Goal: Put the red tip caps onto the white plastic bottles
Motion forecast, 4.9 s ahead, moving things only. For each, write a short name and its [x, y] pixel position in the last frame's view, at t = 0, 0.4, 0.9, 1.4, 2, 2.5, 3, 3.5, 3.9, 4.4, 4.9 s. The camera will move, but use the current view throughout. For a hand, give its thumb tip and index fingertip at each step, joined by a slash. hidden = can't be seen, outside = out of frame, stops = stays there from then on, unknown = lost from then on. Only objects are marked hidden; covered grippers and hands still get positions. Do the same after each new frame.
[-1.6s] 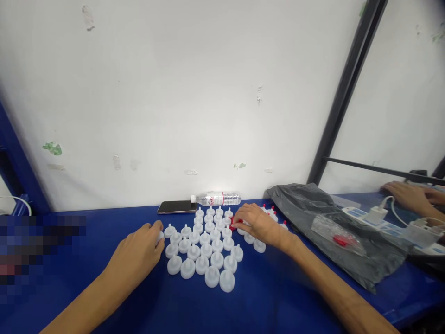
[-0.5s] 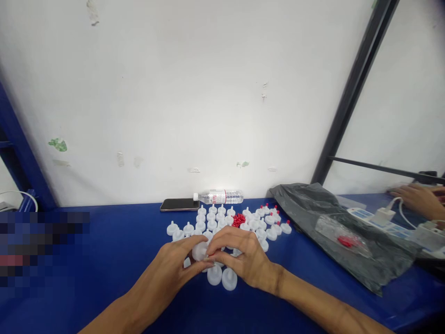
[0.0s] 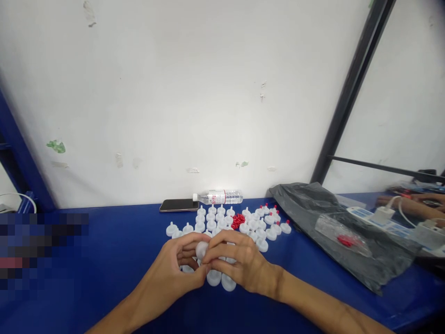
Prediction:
white plastic nozzle top: [202, 250] [201, 256] [243, 198] [253, 207] [252, 210] hidden hidden hidden hidden hidden hidden
white plastic nozzle top: [172, 230] [172, 230] [172, 230] [172, 230] [169, 232] [170, 221] [172, 223] [185, 231] [193, 245] [199, 240] [202, 244]
small red tip cap: hidden hidden hidden hidden hidden hidden hidden [228, 214] [208, 245] hidden hidden
left hand: [213, 264]/[215, 243] [210, 281]/[216, 254] [179, 227]/[185, 224] [171, 228]/[173, 223] [170, 229]/[170, 228] [170, 217]/[174, 216] [181, 221]/[177, 220] [194, 235]/[192, 227] [202, 252]/[198, 238] [208, 249]/[206, 227] [213, 256]/[212, 230]
right hand: [206, 265]/[202, 265] [207, 273]/[200, 273] [247, 197]/[247, 196] [255, 203]/[253, 204] [250, 201]/[249, 201] [241, 217]/[241, 218] [243, 217]/[243, 220] [229, 217]/[227, 212] [208, 249]/[205, 245] [211, 248]/[205, 243] [209, 256]/[202, 254]

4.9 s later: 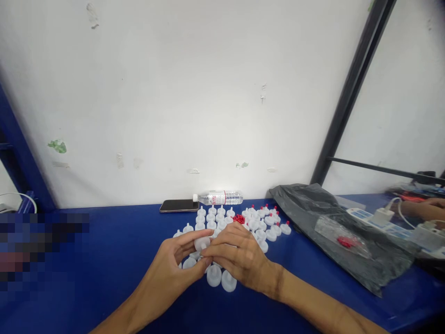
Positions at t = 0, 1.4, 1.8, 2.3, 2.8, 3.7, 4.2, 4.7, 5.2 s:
white plastic nozzle top: [202, 244] [241, 240] stops
white plastic nozzle top: [178, 237] [178, 237] [177, 237] [179, 228] [191, 238] [200, 245] [201, 252] [232, 213] [241, 205]
small red tip cap: hidden hidden hidden [238, 218] [216, 232] hidden hidden [238, 207] hidden
left hand: [213, 256]/[212, 231] [177, 229]/[180, 227] [181, 233]/[183, 229] [179, 224]/[183, 228] [200, 245]/[196, 231] [212, 252]/[209, 230] [211, 271]/[214, 241] [192, 236]/[198, 229] [178, 236]/[179, 239]
right hand: [210, 257]/[202, 254] [238, 220]/[238, 223] [240, 222]/[241, 223] [240, 216]/[240, 219] [216, 235]/[216, 231] [212, 250]/[206, 251] [209, 269]/[202, 266] [237, 209]/[235, 208] [245, 203]/[242, 202]

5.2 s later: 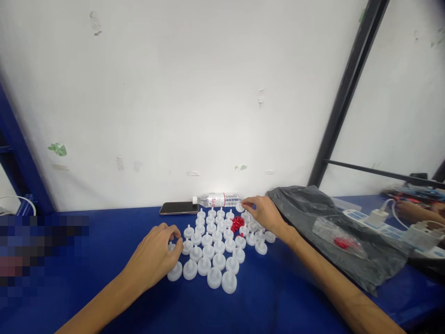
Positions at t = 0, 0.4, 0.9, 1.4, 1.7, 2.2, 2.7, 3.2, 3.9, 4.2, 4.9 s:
white plastic nozzle top: [171, 247] [171, 247] [166, 232] [174, 227] [186, 231] [197, 238] [196, 236] [197, 234] [197, 246] [197, 247] [255, 190]
small red tip cap: hidden hidden hidden [239, 213] [222, 214] [207, 235] [205, 233] hidden hidden hidden hidden
left hand: [179, 238]/[180, 241] [177, 244]/[181, 242] [178, 221]/[183, 227] [181, 227]/[181, 210] [190, 234]/[189, 223] [197, 242]/[206, 225] [198, 242]/[200, 227] [202, 242]/[201, 222] [196, 266]/[206, 238] [198, 267]/[207, 241] [188, 230]/[191, 227]
right hand: [244, 205]/[241, 204] [237, 205]/[234, 203] [242, 218]/[242, 219] [240, 214]/[240, 215] [224, 215]/[222, 212] [208, 241]/[203, 229] [206, 237]/[202, 231] [207, 245]/[198, 244] [206, 254]/[192, 259] [207, 254]/[192, 260] [243, 191]/[244, 191]

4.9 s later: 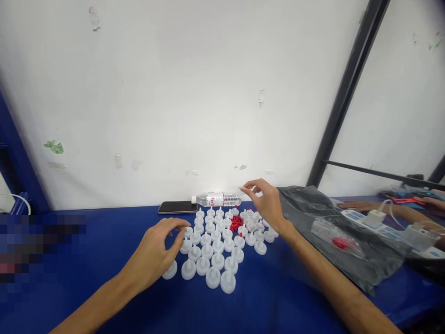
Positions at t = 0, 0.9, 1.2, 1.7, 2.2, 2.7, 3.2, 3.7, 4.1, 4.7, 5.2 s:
white plastic nozzle top: [254, 189] [250, 210] stops
white plastic nozzle top: [170, 270] hidden hidden [171, 268] [179, 239] [191, 238] [192, 240] [195, 236] [197, 243] [194, 242] [173, 230]
small red tip cap: hidden hidden hidden hidden [234, 224] [218, 220] [202, 239] hidden hidden hidden hidden
left hand: [187, 230]/[191, 227] [182, 239]/[186, 232] [182, 241]/[186, 231] [174, 272]/[169, 257] [176, 244]/[177, 242] [186, 244]/[191, 234] [192, 248]/[196, 234] [202, 245]/[204, 222] [206, 256]/[210, 234] [200, 247]/[202, 234] [180, 226]/[180, 226]
right hand: [243, 191]/[244, 191] [252, 201]/[249, 202] [238, 209]/[238, 211] [235, 221]/[234, 222] [238, 225]/[236, 226] [220, 222]/[219, 221] [205, 242]/[202, 242] [204, 246]/[200, 245] [198, 254]/[197, 257] [202, 250]/[196, 245] [232, 210]/[229, 210]

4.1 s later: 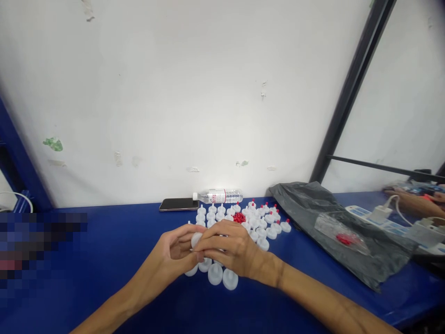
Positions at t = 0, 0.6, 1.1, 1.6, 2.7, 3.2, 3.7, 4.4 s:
white plastic nozzle top: [197, 240] [194, 240] [173, 227] [173, 232] stops
white plastic nozzle top: [231, 212] [231, 212] [231, 212] [225, 200] [185, 222] [187, 225] [196, 232] [197, 238]
small red tip cap: hidden hidden hidden hidden hidden [232, 215] [207, 226] hidden
left hand: [208, 253]/[211, 231] [202, 244]/[203, 231] [180, 223]/[181, 223] [180, 221]/[180, 209] [188, 227]/[189, 215] [189, 230]/[190, 217] [197, 238]/[201, 223] [204, 245]/[205, 227]
right hand: [199, 251]/[198, 254] [203, 247]/[197, 242] [234, 206]/[231, 207] [231, 203]/[224, 199] [237, 222]/[237, 222] [232, 215]/[232, 218] [210, 227]/[205, 228] [202, 248]/[197, 246]

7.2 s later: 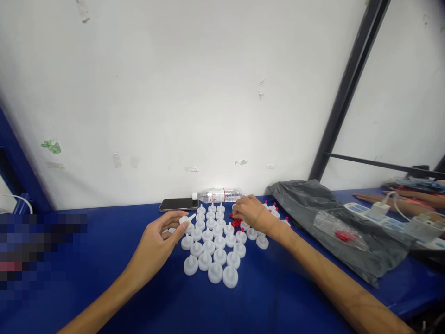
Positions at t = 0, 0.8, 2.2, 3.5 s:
white plastic nozzle top: [185, 222] [186, 224] [190, 234] [155, 225]
small red tip cap: hidden [235, 219] [199, 233] [155, 219]
left hand: [191, 221]/[188, 216] [191, 223]/[189, 218] [197, 234]/[197, 222] [199, 238]/[199, 218]
right hand: [235, 214]/[237, 217] [236, 218]/[238, 219] [205, 236]/[200, 230] [211, 225]/[211, 224]

